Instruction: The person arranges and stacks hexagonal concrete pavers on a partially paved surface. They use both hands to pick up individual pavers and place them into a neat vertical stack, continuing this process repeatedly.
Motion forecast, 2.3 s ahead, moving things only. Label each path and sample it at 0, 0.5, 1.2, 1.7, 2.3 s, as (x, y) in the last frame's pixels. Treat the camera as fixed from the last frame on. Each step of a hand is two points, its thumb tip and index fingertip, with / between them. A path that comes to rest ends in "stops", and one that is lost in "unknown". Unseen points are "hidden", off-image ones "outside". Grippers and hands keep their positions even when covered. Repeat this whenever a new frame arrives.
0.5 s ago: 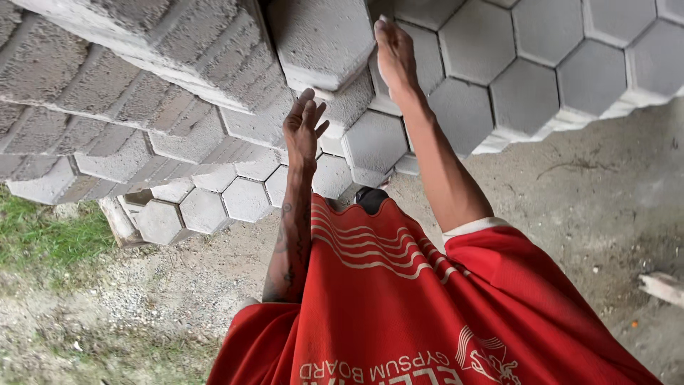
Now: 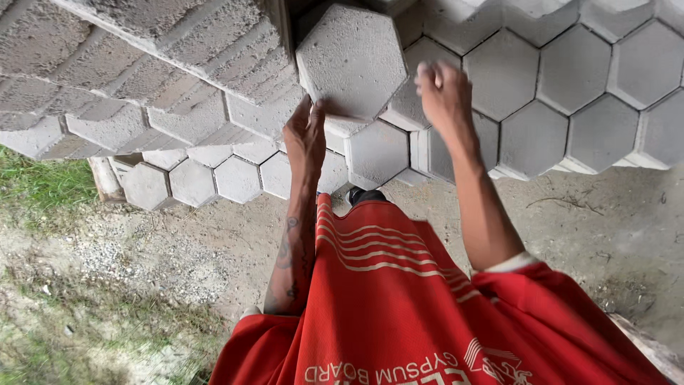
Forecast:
gray hexagonal concrete paver: (351, 61) (350, 68) (400, 195) (387, 183) (378, 170)
left hand: (320, 102)/(322, 89) (328, 107)/(327, 115) (356, 186)/(364, 172) (366, 176)/(358, 162) (351, 172)/(352, 178)
right hand: (424, 64)/(419, 80) (381, 41)/(388, 27) (446, 240)/(443, 212) (423, 204)/(425, 196) (399, 188)/(397, 187)

